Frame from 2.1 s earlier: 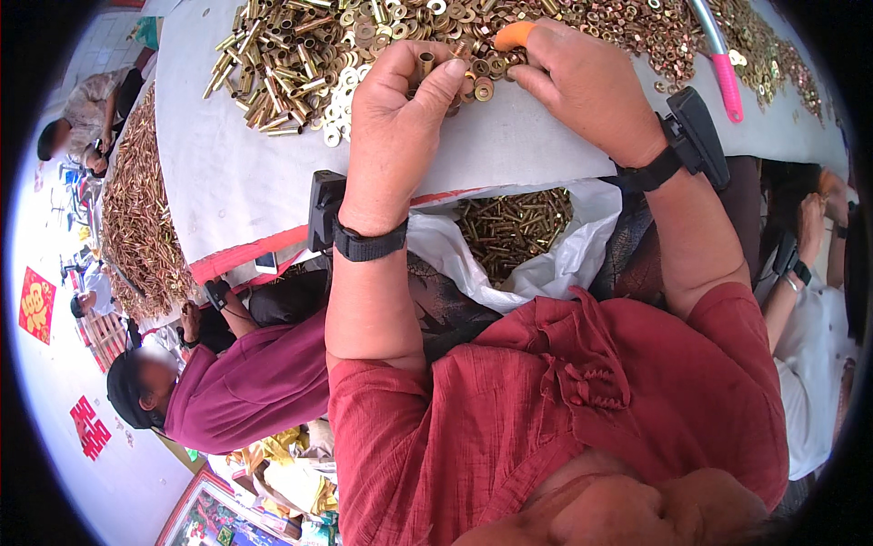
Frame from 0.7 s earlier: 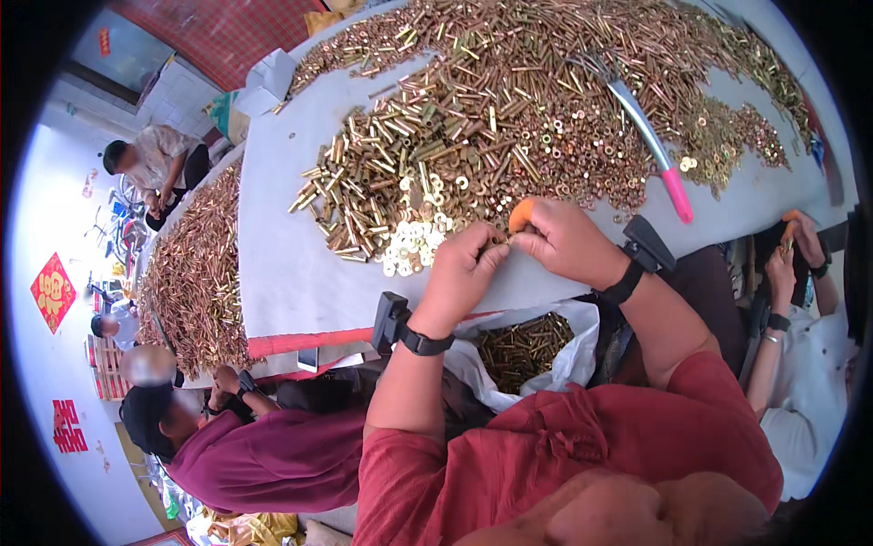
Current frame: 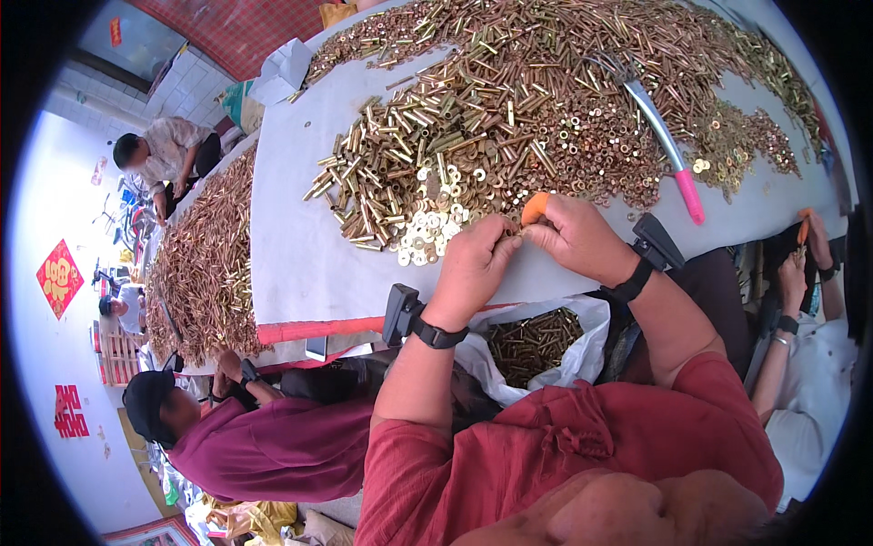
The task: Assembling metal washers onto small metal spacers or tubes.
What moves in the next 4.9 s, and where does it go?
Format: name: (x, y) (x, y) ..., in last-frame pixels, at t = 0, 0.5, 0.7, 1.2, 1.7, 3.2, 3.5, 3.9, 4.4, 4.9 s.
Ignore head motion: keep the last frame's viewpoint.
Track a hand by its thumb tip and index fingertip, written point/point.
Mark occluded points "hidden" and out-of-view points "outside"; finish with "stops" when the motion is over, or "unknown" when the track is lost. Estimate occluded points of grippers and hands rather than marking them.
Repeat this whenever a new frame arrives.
brass expansion bolt assembly: (514, 233) (513, 231) (515, 233) (504, 223) (475, 217) hidden hidden hidden hidden hidden
brass sleeve tube: hidden hidden hidden hidden hidden (478, 224) (483, 218) (482, 218) (484, 207) (459, 199)
brass threaded bolt: hidden hidden hidden hidden hidden (541, 172) (520, 181) (513, 195) (499, 222) (459, 192)
left hand: (516, 242)/(509, 232) (511, 239)/(505, 232) (515, 241)/(508, 233) (510, 229)/(508, 227) (494, 214)/(495, 218) (497, 225)/(490, 218) (500, 223)/(490, 213) (500, 224)/(493, 216) (483, 211)/(498, 217) (458, 208)/(467, 200)
right hand: (529, 234)/(532, 220) (526, 231)/(529, 217) (526, 230)/(534, 220) (520, 214)/(524, 216) (527, 212)/(512, 195) (543, 174)/(538, 152) (518, 178)/(514, 159) (514, 195)/(505, 177) (506, 240)/(510, 224) (516, 244)/(519, 232)

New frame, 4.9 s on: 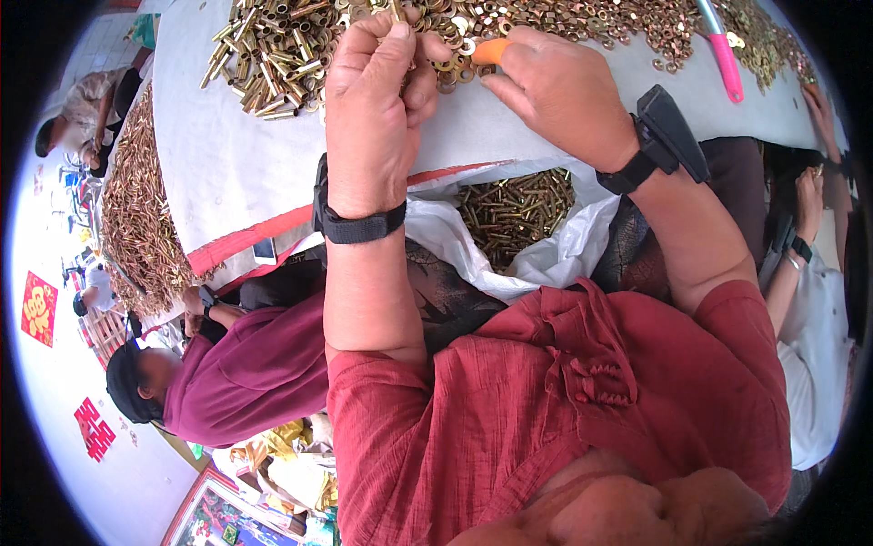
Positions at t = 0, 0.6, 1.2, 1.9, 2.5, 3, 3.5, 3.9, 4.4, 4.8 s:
brass sleeve tube: (397, 16) (463, 48) (459, 30) hidden hidden (478, 50) (481, 52) (484, 54) hidden hidden
brass threaded bolt: (396, 7) (484, 38) (472, 31) (440, 34) (456, 36) (493, 45) (495, 47) (497, 48) (424, 13) (478, 30)
flat brass washer: hidden (498, 39) (479, 31) hidden hidden (497, 43) (472, 30) (452, 20) (426, 10) (480, 33)
small brass nut: hidden hidden hidden hidden (536, 27) (506, 37) (506, 39) (506, 40) (427, 5) (484, 26)
left hand: (396, 28)/(411, 17) (475, 56)/(469, 45) (465, 42)/(475, 47) (436, 40)/(441, 42) (450, 46)/(451, 49) (485, 55)/(482, 57) (497, 62)/(490, 61) (489, 62)/(486, 61) (425, 29)/(426, 37) (467, 42)/(465, 43)
right hand: (494, 81)/(497, 64) (504, 31)/(493, 21) (500, 29)/(489, 6) (538, 36)/(538, 23) (549, 26)/(548, 9) (518, 30)/(498, 24) (530, 48)/(516, 31) (494, 34)/(498, 32) (510, 22)/(496, 37) (505, 28)/(470, 12)

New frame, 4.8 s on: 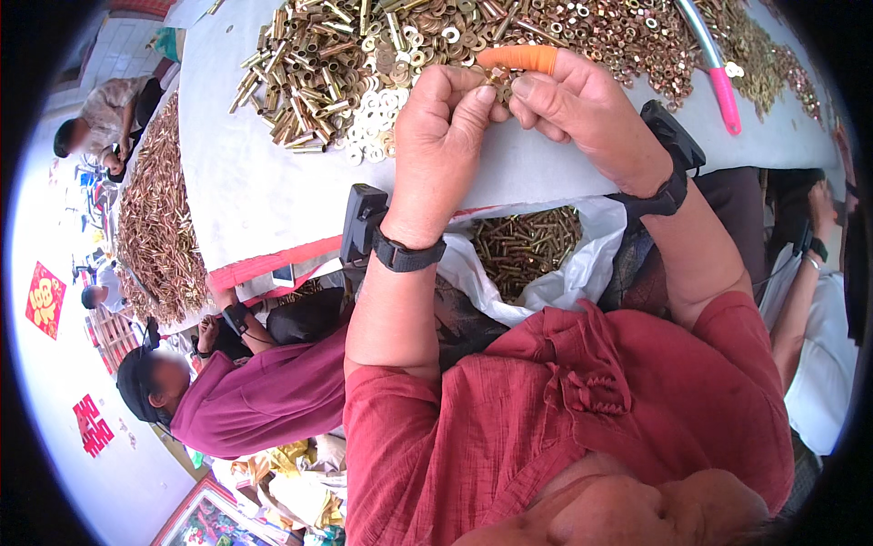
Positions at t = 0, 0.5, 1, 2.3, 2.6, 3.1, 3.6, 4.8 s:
brass threaded bolt: (495, 81) hidden hidden (544, 240) hidden hidden hidden hidden
brass sleeve tube: hidden hidden hidden hidden (431, 104) (452, 88) (486, 100) (429, 87)
brass threaded bolt: hidden hidden hidden (529, 26) (546, 30) (513, 65) (517, 67) (437, 75)
left hand: (485, 91)/(483, 92) (467, 84)/(463, 81) (444, 77)/(442, 78) (494, 99)/(502, 109) (367, 75)/(399, 44) (470, 94)/(400, 23) (487, 109)/(460, 16) (429, 103)/(429, 87)
right hand: (520, 83)/(488, 62) (525, 93)/(492, 47) (509, 138)/(489, 80) (549, 34)/(542, 15) (555, 29)/outside (531, 64)/(519, 40) (536, 65)/(530, 38) (540, 82)/(541, 67)

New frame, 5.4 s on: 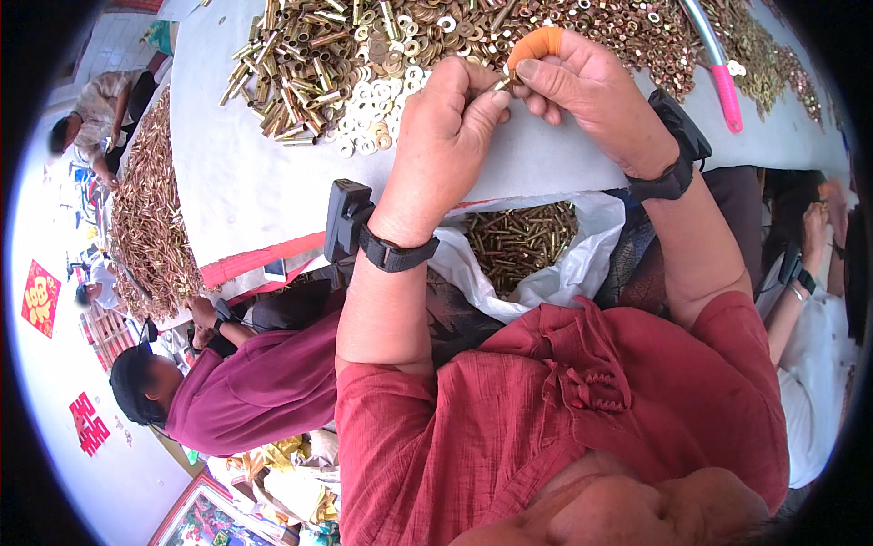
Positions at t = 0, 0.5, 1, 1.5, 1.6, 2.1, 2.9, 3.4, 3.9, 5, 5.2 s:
brass sleeve tube: (499, 86) (504, 95) (505, 94) (504, 99) (507, 101) (505, 111) (495, 149) (499, 328) (504, 384) (523, 402) (525, 397)
brass threaded bolt: (509, 81) (514, 92) (515, 89) (517, 94) (520, 96) (519, 107) (510, 151) (512, 329) (517, 387) (533, 405) (536, 403)
flat brass washer: (516, 78) (519, 89) (522, 88) (523, 93) (524, 95) hidden hidden hidden hidden hidden hidden
left hand: (497, 94)/(494, 95) (503, 105)/(497, 100) (507, 103)/(497, 98) (503, 108)/(497, 111) (506, 109)/(499, 112) (512, 120)/(502, 117) (501, 152)/(489, 155) (510, 334)/(501, 331) (506, 389)/(504, 386) (524, 404)/(517, 403) (528, 400)/(521, 399)
right hand: (525, 65)/(509, 64) (531, 89)/(523, 74) (533, 78)/(516, 70) (532, 100)/(515, 82) (532, 99)/(517, 78) (525, 93)/(523, 80) (525, 153)/(516, 131) (518, 339)/(536, 312) (526, 398)/(528, 381) (534, 420)/(550, 394) (538, 421)/(547, 397)

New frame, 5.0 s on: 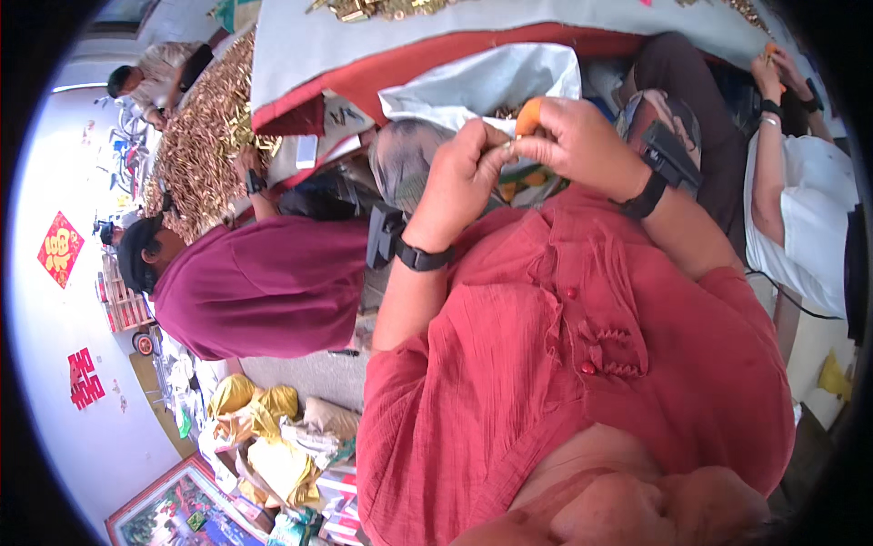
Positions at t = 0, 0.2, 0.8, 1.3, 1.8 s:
brass sleeve tube: (506, 145) (508, 143) (505, 132) (502, 137) (480, 122)
brass threaded bolt: (514, 141) (517, 139) (514, 127) (510, 134) (485, 118)
left hand: (507, 146)/(501, 148) (512, 148)/(504, 146) (507, 140)/(502, 141) (506, 141)/(500, 141) (481, 127)/(480, 127)
right hand: (517, 147)/(528, 128) (520, 145)/(523, 123) (516, 131)/(512, 122) (514, 128)/(522, 121) (498, 125)/(482, 115)

